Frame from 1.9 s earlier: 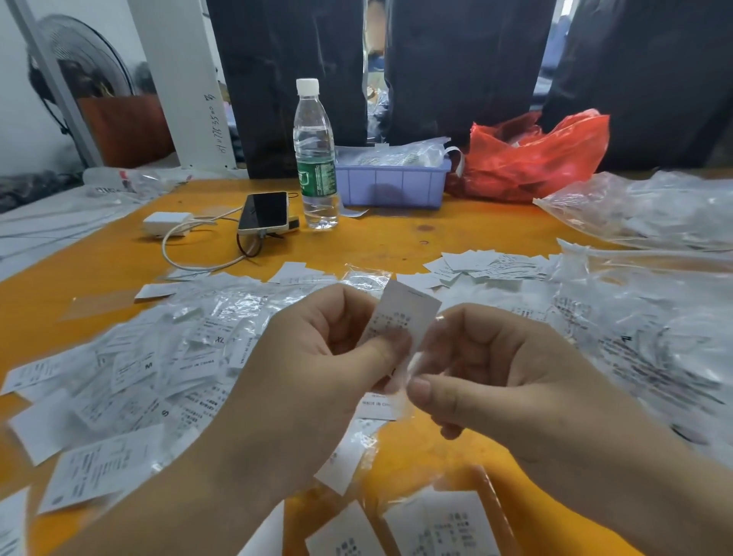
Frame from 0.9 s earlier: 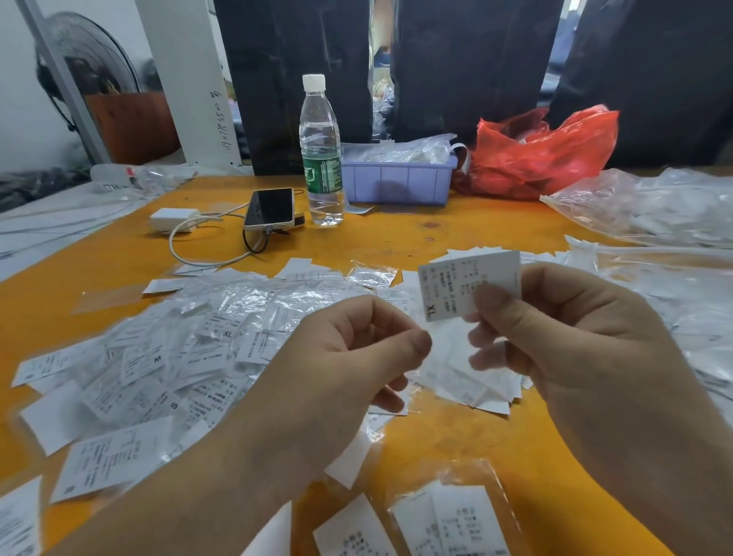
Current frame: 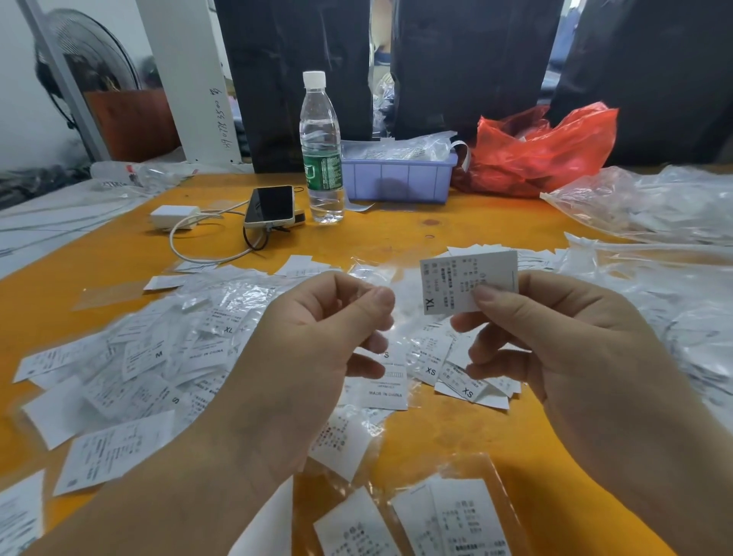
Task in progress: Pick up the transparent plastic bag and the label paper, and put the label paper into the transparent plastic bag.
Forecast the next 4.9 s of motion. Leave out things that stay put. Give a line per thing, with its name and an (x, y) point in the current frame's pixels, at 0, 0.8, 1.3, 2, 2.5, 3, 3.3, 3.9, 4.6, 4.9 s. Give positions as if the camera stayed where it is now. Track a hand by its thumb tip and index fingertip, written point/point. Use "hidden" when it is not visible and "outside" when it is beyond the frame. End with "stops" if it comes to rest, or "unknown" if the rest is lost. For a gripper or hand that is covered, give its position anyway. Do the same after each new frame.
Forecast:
white XL label paper: (468, 282) (427, 338) (475, 285) (467, 291) (448, 321) (433, 346) (418, 364) (463, 306) (486, 295) (472, 308)
small transparent plastic bag: (395, 327) (396, 364) (419, 351) (412, 352) (397, 351) (388, 352) (393, 335) (404, 355) (407, 365) (410, 365)
left hand: (393, 292)/(398, 315) (433, 321)/(421, 328) (415, 320)/(414, 338) (421, 319)/(422, 332) (416, 307)/(418, 331) (411, 301)/(414, 331) (414, 294)/(414, 323) (420, 352)/(416, 308) (430, 338)/(425, 350) (426, 340)/(432, 348)
right hand: (490, 301)/(452, 281) (440, 347)/(406, 343) (489, 293)/(456, 275) (451, 327)/(440, 288) (423, 362)/(417, 319) (432, 372)/(402, 358) (420, 390)/(390, 376) (462, 335)/(428, 304) (477, 319)/(446, 287) (468, 333)/(434, 307)

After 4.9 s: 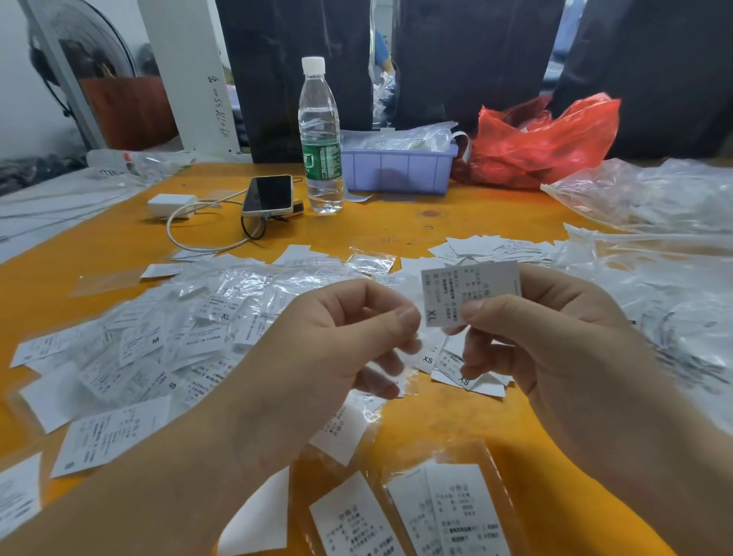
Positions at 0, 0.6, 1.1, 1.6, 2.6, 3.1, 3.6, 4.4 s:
white XL label paper: (470, 293) (463, 315) (484, 291) (477, 279) (463, 306) (464, 296) (465, 294) (456, 305)
small transparent plastic bag: (407, 350) (416, 349) (415, 332) (414, 338) (411, 333) (413, 340) (413, 344) (411, 347)
left hand: (423, 325)/(429, 333) (435, 325)/(431, 339) (424, 318)/(418, 320) (434, 313)/(419, 317) (417, 323)/(418, 326) (417, 329)/(423, 329) (421, 322)/(425, 318) (420, 324)/(428, 320)
right hand: (465, 318)/(431, 292) (460, 340)/(424, 332) (479, 315)/(451, 305) (475, 300)/(443, 279) (462, 324)/(428, 317) (461, 312)/(429, 299) (463, 313)/(434, 309) (457, 323)/(426, 310)

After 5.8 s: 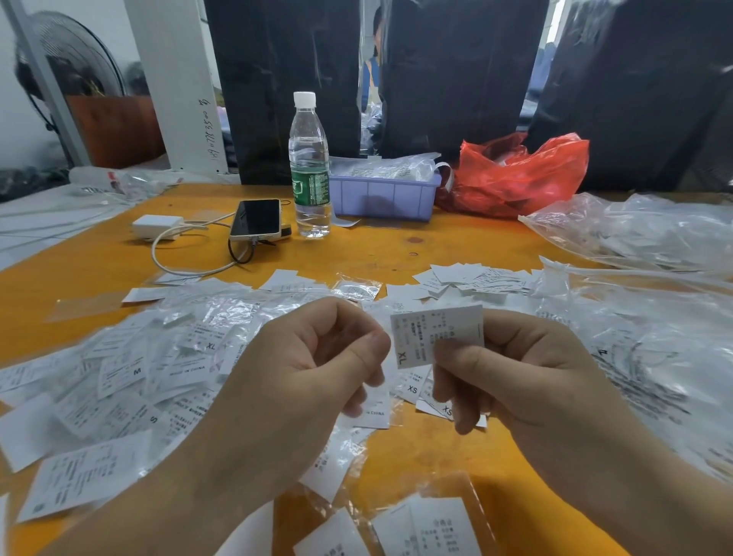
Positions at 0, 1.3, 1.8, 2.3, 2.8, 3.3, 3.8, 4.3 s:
white XL label paper: (436, 335) (438, 329) (425, 355) (401, 361) (378, 367) (371, 369) (376, 395) (339, 384)
small transparent plastic bag: (386, 367) (396, 376) (390, 371) (387, 361) (382, 365) (375, 367) (379, 395) (342, 384)
left hand: (384, 339)/(389, 348) (405, 359)/(401, 361) (399, 341)/(399, 348) (409, 371)/(403, 354) (420, 377)/(407, 351) (421, 380)/(405, 347) (414, 394)/(417, 367) (371, 335)/(368, 320)
right hand: (444, 352)/(410, 350) (440, 355)/(404, 336) (426, 377)/(399, 381) (427, 368)/(404, 374) (417, 377)/(407, 400) (419, 377)/(402, 396) (393, 402)/(403, 400) (411, 382)/(409, 406)

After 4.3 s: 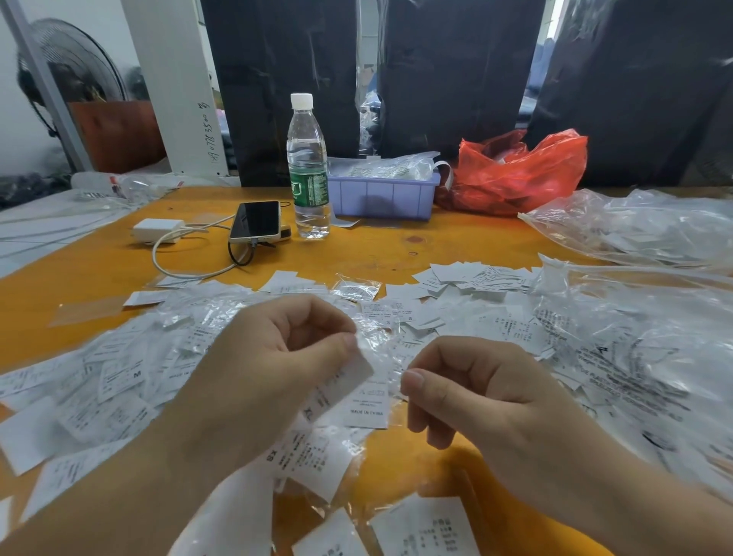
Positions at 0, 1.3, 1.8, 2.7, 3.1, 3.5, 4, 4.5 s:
white XS label paper: hidden (432, 381) (406, 365) (482, 325) (662, 456) (707, 453) (629, 412) (387, 338)
small transparent plastic bag: hidden hidden hidden hidden hidden hidden (702, 393) (418, 327)
left hand: (368, 335)/(364, 320) (395, 365)/(397, 346) (407, 361)/(394, 377) (477, 335)/(498, 337) (671, 455)/(678, 481) outside/(648, 443) (653, 391)/(659, 419) (387, 327)/(408, 303)
right hand: (407, 381)/(406, 406) (402, 397)/(396, 324) (439, 368)/(408, 352) (563, 397)/(539, 437) outside/(717, 416) outside (703, 360)/(699, 402) (409, 348)/(406, 284)

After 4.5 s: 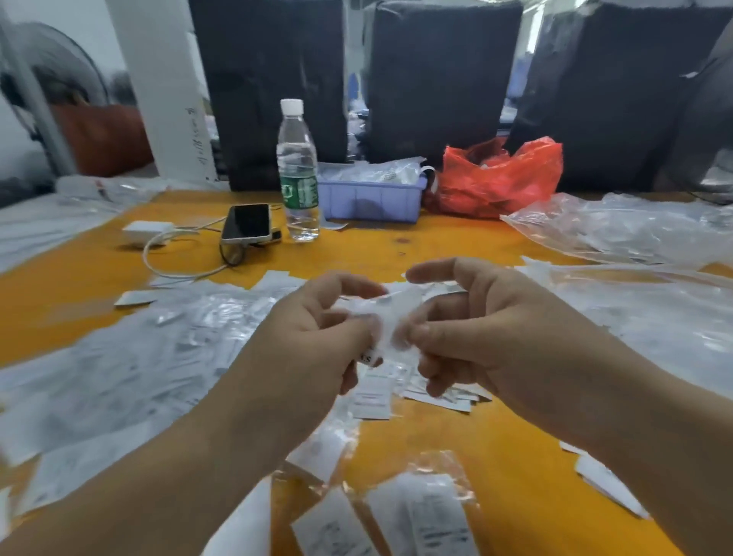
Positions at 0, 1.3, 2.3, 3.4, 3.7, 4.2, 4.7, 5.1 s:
white XS label paper: (378, 327) (328, 343) (334, 350) (336, 333) (334, 305) (361, 309) (357, 315) (360, 309)
small transparent plastic bag: (407, 315) (387, 352) (399, 353) (401, 363) (406, 380) (397, 384) (398, 386) (380, 395)
left hand: (378, 317)/(397, 293) (375, 335)/(379, 351) (383, 340)/(384, 351) (357, 335)/(372, 312) (357, 319)/(344, 270) (408, 340)/(386, 318) (379, 330)/(388, 322) (381, 330)/(395, 318)
right hand: (399, 335)/(396, 276) (392, 378)/(377, 350) (411, 327)/(423, 376) (402, 363)/(396, 359) (397, 368)/(394, 368) (394, 357)/(381, 350) (390, 362)/(382, 352) (384, 375)/(379, 375)

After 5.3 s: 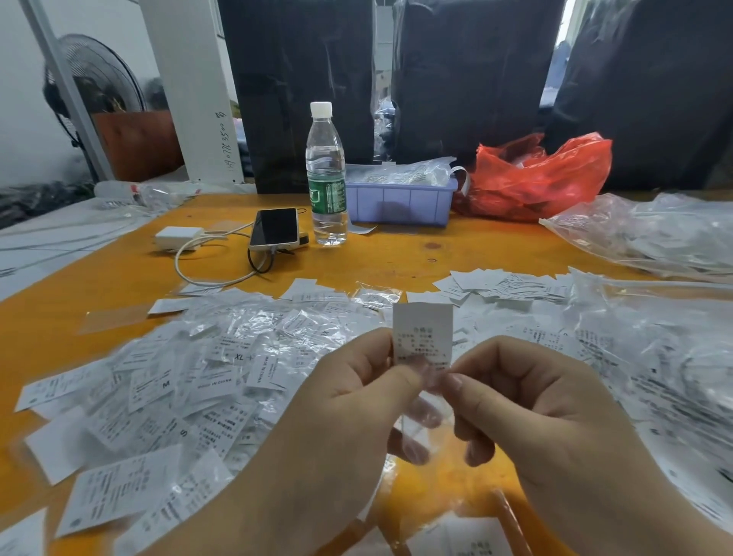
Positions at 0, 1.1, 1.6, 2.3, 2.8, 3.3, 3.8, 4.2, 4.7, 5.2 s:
white XS label paper: (421, 340) (463, 338) (461, 342) (468, 332) (469, 334) (467, 341) (468, 337) (459, 348) (456, 356) (459, 341)
small transparent plastic bag: (424, 424) (422, 410) (419, 402) (413, 390) (408, 398) (409, 401) (416, 401) (410, 402) (402, 400) (410, 400)
left hand: (430, 366)/(462, 361) (452, 408)/(451, 366) (449, 403)/(447, 348) (450, 402)/(434, 338) (436, 392)/(426, 329) (438, 394)/(428, 334) (445, 393)/(428, 316) (439, 380)/(424, 318) (417, 357)/(416, 317) (441, 377)/(421, 320)
right hand: (442, 390)/(434, 392) (460, 378)/(460, 386) (469, 375)/(454, 386) (475, 377)/(447, 373) (447, 388)/(447, 366) (470, 369)/(439, 347) (462, 361)/(442, 353) (463, 378)/(431, 362) (463, 384)/(427, 370) (464, 366)/(433, 355)

